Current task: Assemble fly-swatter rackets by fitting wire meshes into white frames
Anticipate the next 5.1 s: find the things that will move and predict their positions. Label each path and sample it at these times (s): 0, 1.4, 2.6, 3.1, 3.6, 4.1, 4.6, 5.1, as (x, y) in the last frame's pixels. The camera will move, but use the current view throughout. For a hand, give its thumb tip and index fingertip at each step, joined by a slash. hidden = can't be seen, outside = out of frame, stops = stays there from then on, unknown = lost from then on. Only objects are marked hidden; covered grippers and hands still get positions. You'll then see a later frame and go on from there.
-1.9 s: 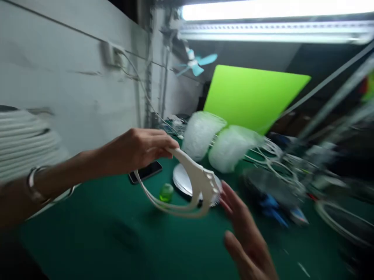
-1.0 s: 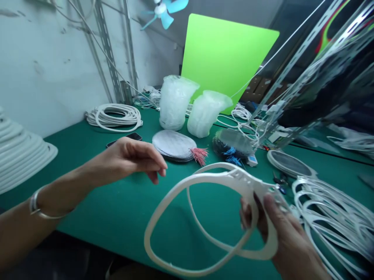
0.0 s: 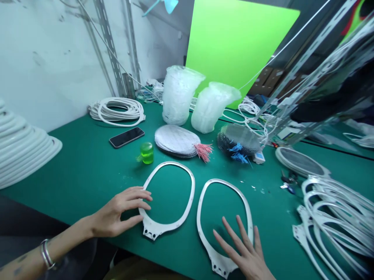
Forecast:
white racket frame: (225, 222) (224, 197) (217, 213) (216, 203) stops
wire mesh with blue lead: hidden hidden (244, 211) (232, 202) (222, 204) (218, 201) stops
left hand: (143, 214)/(151, 210) (243, 131)/(240, 134) (216, 265)/(213, 211) (209, 204)/(202, 187) (193, 182)/(189, 172) (200, 191)/(200, 189) (209, 205)/(212, 190) (206, 204)/(211, 191)
right hand: outside/(215, 228) (274, 174)/(259, 174) (248, 233)/(248, 221) (236, 219)/(235, 210) (223, 220)/(225, 215) (219, 218)/(218, 217) (224, 224)/(217, 223) (216, 221)/(213, 199)

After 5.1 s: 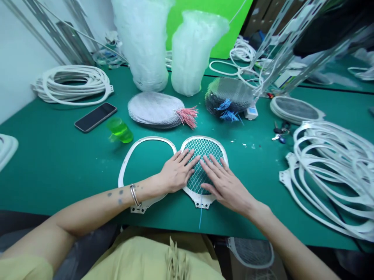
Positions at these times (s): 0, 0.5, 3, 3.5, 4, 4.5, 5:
clear ribbed plastic spacer: hidden hidden (205, 35) (205, 166) stops
left hand: (194, 170)/(199, 157) (198, 223)/(205, 220) (199, 175)/(196, 163) (196, 131)/(195, 134) (199, 135)/(201, 138) stops
right hand: (203, 185)/(200, 165) (199, 192)/(194, 167) (223, 59)/(212, 62) (211, 188)/(204, 184) (211, 181)/(202, 179) (211, 181)/(201, 179) (209, 181)/(198, 179)

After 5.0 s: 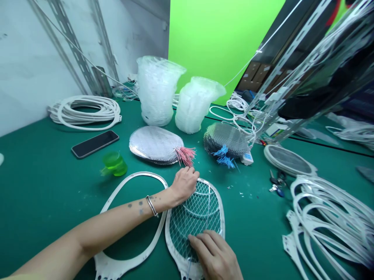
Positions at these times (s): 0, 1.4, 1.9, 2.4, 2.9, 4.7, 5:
clear ribbed plastic spacer: (196, 220) (196, 216) (196, 216) (196, 215) (196, 215) (238, 252) (238, 252)
left hand: (196, 177)/(195, 180) (178, 261)/(185, 261) (177, 264)/(185, 262) outside/(191, 268) (174, 259)/(192, 252) (235, 132)/(231, 137) (236, 133)/(228, 144)
right hand: (201, 246)/(189, 239) outside outside (193, 266)/(203, 273) (192, 264)/(202, 267) (265, 157)/(249, 162) (246, 115)/(240, 118)

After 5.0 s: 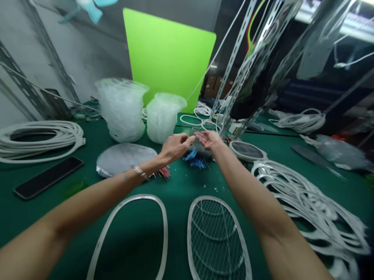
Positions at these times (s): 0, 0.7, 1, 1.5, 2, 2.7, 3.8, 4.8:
white racket frame: (130, 247) (141, 251) (141, 247) stops
wire mesh with blue lead: (200, 145) (201, 218) (219, 213) (250, 241) (238, 235) (143, 245) (148, 235) (139, 243)
left hand: (195, 141)/(192, 150) outside/(136, 254) (140, 240)/(145, 237) (206, 199)/(206, 201) (203, 185)/(203, 188) (121, 221)/(130, 211) (134, 243)/(141, 218) outside
right hand: (203, 124)/(200, 127) (206, 251)/(210, 233) (232, 270)/(232, 241) (264, 265)/(258, 252) (251, 265)/(250, 251) (142, 277)/(154, 259) outside/(159, 272) outside/(131, 243)

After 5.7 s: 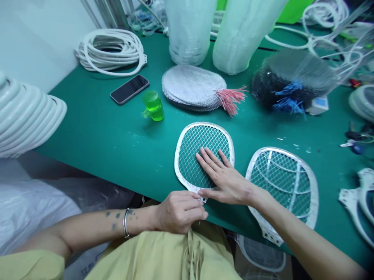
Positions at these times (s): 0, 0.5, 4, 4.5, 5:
clear ribbed plastic spacer: hidden hidden outside outside (202, 157)

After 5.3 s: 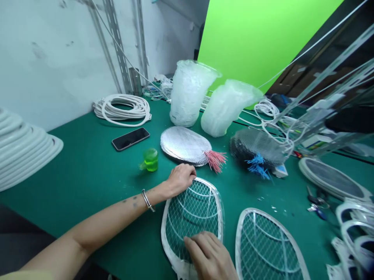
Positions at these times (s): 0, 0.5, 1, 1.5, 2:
right hand: (195, 246)/(185, 243) (193, 243)/(183, 239) (194, 242)/(184, 241) (204, 185)/(208, 189) (201, 180)/(207, 183)

